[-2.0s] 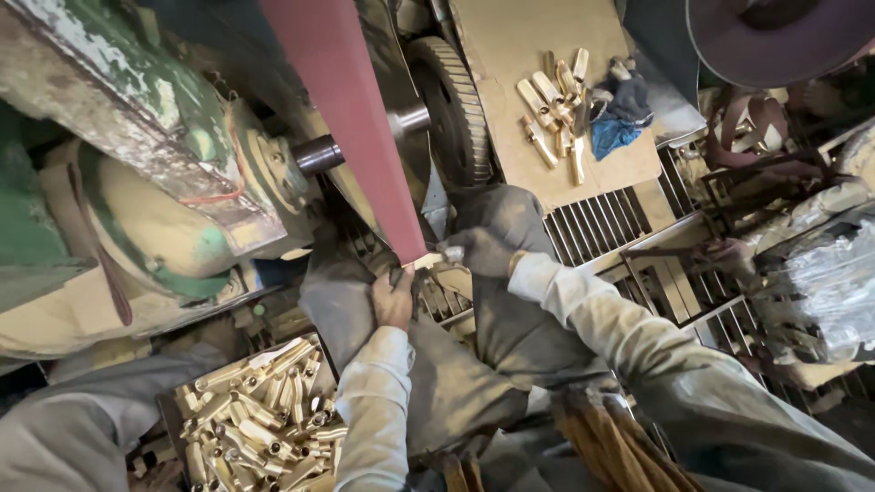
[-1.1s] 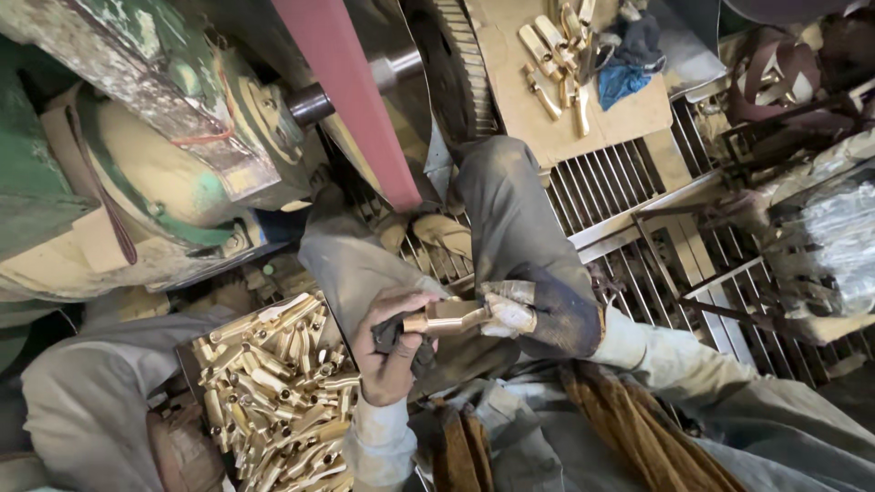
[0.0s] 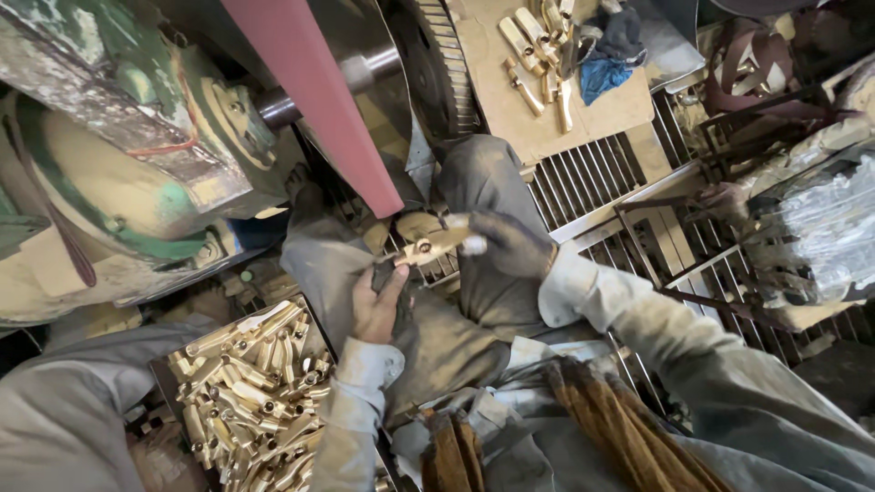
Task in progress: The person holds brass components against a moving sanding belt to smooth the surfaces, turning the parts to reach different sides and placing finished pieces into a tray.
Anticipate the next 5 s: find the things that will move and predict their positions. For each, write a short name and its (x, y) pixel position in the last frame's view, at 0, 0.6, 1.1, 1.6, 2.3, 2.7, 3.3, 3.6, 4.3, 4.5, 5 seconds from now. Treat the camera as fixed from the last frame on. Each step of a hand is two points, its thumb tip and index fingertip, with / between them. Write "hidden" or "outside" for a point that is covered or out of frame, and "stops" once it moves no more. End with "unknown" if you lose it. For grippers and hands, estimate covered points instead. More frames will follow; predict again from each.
brass handle piece: (431, 245) (412, 202) (417, 198) (433, 222) (416, 201) (414, 198) (421, 202) (417, 207) (398, 219) stops
small dark rag: (383, 276) (380, 226) (383, 224) (386, 255) (398, 236) (397, 226) (413, 230) (413, 235) (367, 248) (368, 237) (359, 231)
left hand: (398, 269)/(399, 260) (397, 219)/(392, 211) (397, 210)/(386, 208) (400, 241)/(391, 231) (391, 219)/(394, 212) (388, 209)/(394, 209) (395, 205)/(403, 205) (406, 213)/(417, 211) (360, 229)/(366, 226) (361, 222)/(366, 221) (370, 217)/(363, 217)
right hand: (468, 244)/(449, 221) (439, 192)/(427, 181) (436, 194)/(432, 183) (468, 218)/(448, 201) (441, 184)/(433, 182) (439, 183)/(431, 181) (436, 198)/(429, 180) (437, 211)/(435, 198) (422, 212)/(418, 199) (424, 201)/(421, 193) (420, 194)/(413, 189)

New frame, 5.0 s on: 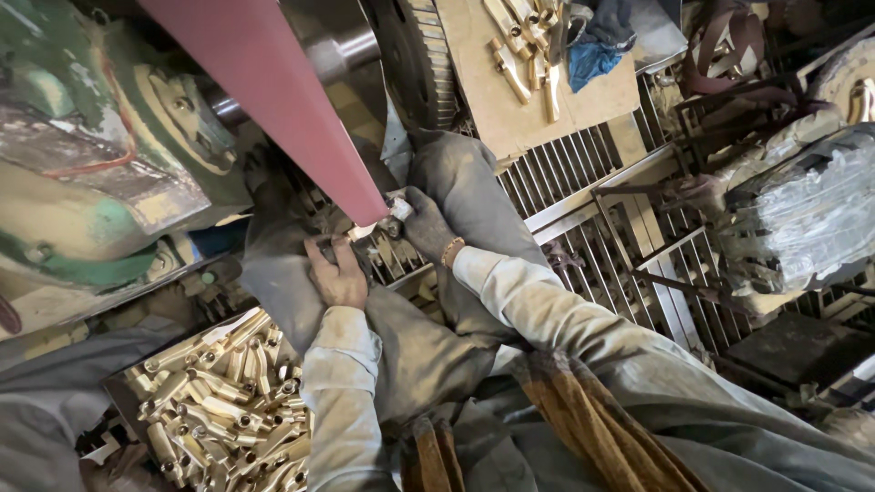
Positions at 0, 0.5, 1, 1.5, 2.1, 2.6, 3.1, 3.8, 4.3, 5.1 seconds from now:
brass handle piece: (370, 227) (371, 231) (421, 323) (431, 350) (394, 260) (378, 229) (384, 223) (410, 310) (347, 268) (358, 242)
small dark rag: (328, 251) (337, 251) (347, 373) (420, 387) (345, 294) (340, 258) (352, 289) (373, 342) (303, 308) (328, 268)
left hand: (339, 237)/(331, 235) (348, 234)/(332, 232) (363, 356)/(357, 339) (415, 338)/(437, 334) (357, 283)/(355, 273) (341, 241)/(349, 234) (337, 226)/(355, 227) (355, 326)/(366, 306) (307, 285)/(309, 277) (334, 246)/(329, 249)
right hand: (393, 204)/(385, 199) (384, 203)/(374, 205) (463, 319)/(446, 294) (430, 381)/(407, 341) (419, 254)/(401, 238) (398, 224)/(391, 213) (396, 223)/(395, 215) (431, 328)/(431, 290) (374, 266)/(360, 255) (375, 229)/(364, 224)

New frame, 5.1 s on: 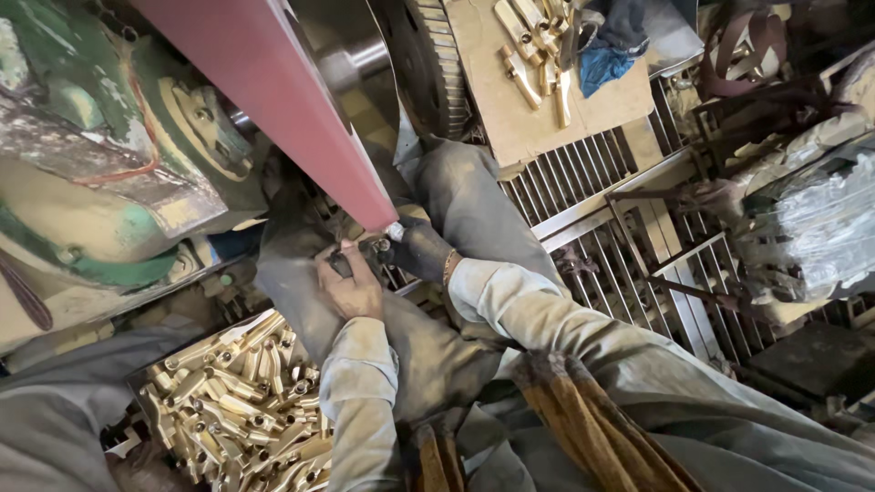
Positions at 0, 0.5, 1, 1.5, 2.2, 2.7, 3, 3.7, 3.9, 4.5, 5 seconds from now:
brass handle piece: (370, 239) (377, 242) (425, 337) (505, 160) (564, 77) hidden hidden hidden hidden hidden hidden
brass handle piece: hidden hidden hidden hidden hidden (335, 413) (316, 445) (439, 311) (433, 279) (414, 263) (401, 225)
small dark rag: (340, 264) (359, 263) (370, 378) (323, 346) hidden hidden hidden (387, 334) (386, 301) (370, 287) (365, 247)
left hand: (347, 242)/(342, 245) (361, 241)/(351, 242) (371, 368)/(377, 338) (333, 331)/(333, 319) (332, 391)/(314, 396) (346, 423)/(336, 433) (330, 462)/(317, 472) (409, 339)/(392, 310) (405, 302)/(399, 285) (391, 281)/(388, 265) (380, 239)/(376, 230)
right hand: (387, 227)/(377, 222) (380, 231)/(367, 231) (467, 346)/(454, 305) (513, 193)/(507, 190) (555, 78)/(567, 57) (486, 231)/(484, 225) (431, 320)/(407, 316) (461, 316)/(450, 291) (457, 278)/(446, 265) (447, 262)/(426, 249) (428, 221)/(416, 212)

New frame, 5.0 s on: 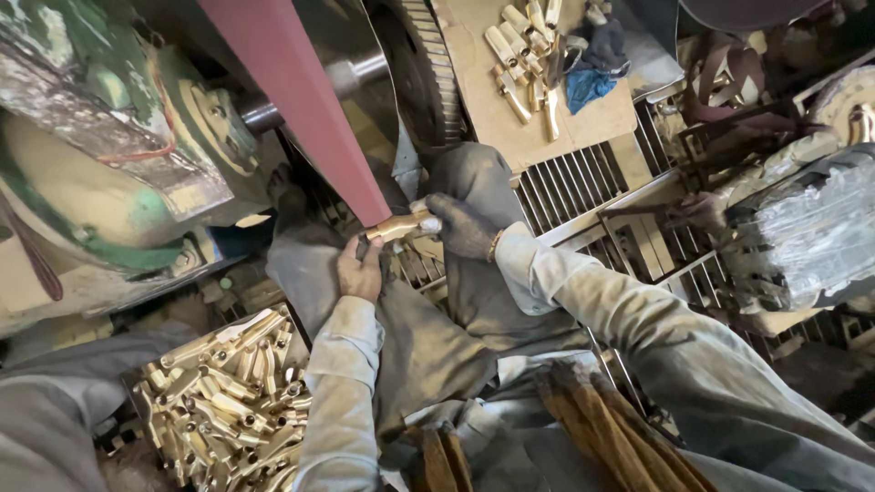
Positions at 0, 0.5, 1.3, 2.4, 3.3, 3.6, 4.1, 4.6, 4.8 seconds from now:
brass handle piece: (399, 227) (399, 230) (395, 235) (405, 231) (411, 275) (423, 264) (398, 224) (405, 222) (404, 227)
small dark rag: (365, 249) (369, 249) (370, 257) (370, 258) (372, 298) (369, 291) (369, 249) (379, 249) (379, 252)
left hand: (379, 241)/(375, 233) (381, 238)/(381, 236) (380, 247)/(375, 239) (383, 252)/(379, 243) (391, 294)/(388, 280) (387, 280)/(390, 269) (384, 242)/(378, 235) stops
right hand: (425, 221)/(414, 212) (431, 227)/(418, 221) (418, 229)/(412, 212) (429, 229)/(422, 211) (464, 256)/(446, 242) (452, 268)/(430, 243) (418, 218)/(409, 203) (417, 219)/(411, 213) (421, 223)/(414, 219)

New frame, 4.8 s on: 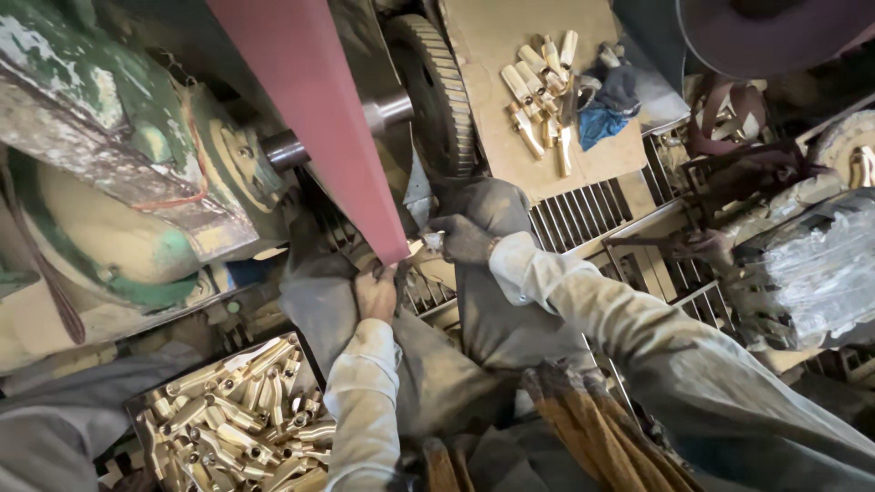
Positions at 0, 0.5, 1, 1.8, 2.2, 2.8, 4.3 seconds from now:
brass handle piece: (413, 249) (448, 315) (407, 242) (415, 242) (418, 265) (384, 261) (434, 347)
small dark rag: (387, 273) (390, 351) (375, 270) (406, 267) (406, 301) (352, 293) (383, 385)
left hand: (393, 263)/(391, 253) (413, 340)/(404, 319) (386, 259)/(389, 253) (403, 251)/(411, 250) (394, 276)/(408, 274) (346, 270)/(350, 265) (375, 364)/(386, 347)
right hand: (430, 247)/(423, 242) (488, 301)/(461, 285) (430, 224)/(424, 220) (432, 239)/(428, 221) (449, 299)/(439, 265) (410, 257)/(408, 241) (468, 372)/(456, 322)

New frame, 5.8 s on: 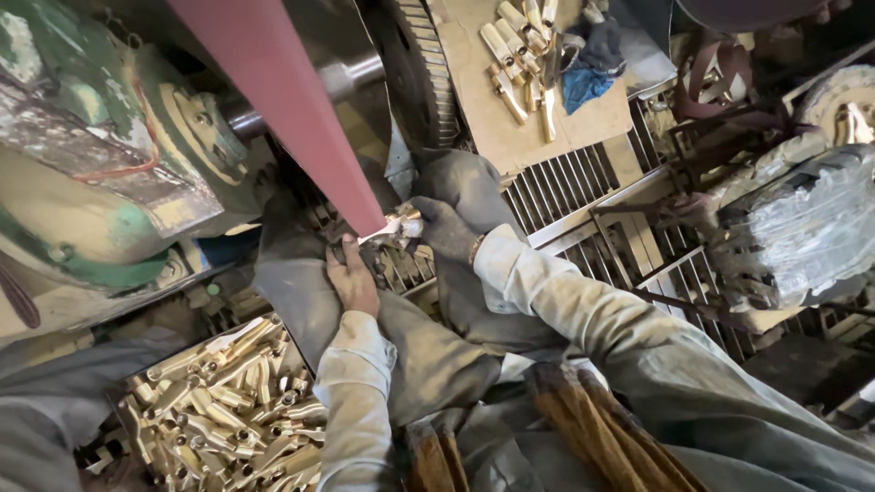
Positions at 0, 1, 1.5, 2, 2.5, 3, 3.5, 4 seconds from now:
brass handle piece: (384, 230) (416, 298) (354, 264) (361, 246) (370, 246) (399, 338) (427, 334) (568, 49)
small dark rag: (344, 254) (375, 325) (310, 300) (329, 274) (349, 269) (348, 402) (362, 364) hidden
left hand: (347, 237)/(352, 230) (368, 308)/(377, 294) (333, 285)/(320, 273) (350, 253)/(338, 253) (364, 245)/(345, 249) (384, 372)/(348, 361) (392, 357)/(373, 333) (358, 298)/(353, 291)
right hand: (404, 225)/(396, 215) (438, 316)/(435, 280) (378, 273)/(367, 255) (383, 230)/(371, 229) (377, 257)/(367, 247) (446, 319)/(421, 295) (456, 348)/(443, 313) (571, 50)/(582, 36)

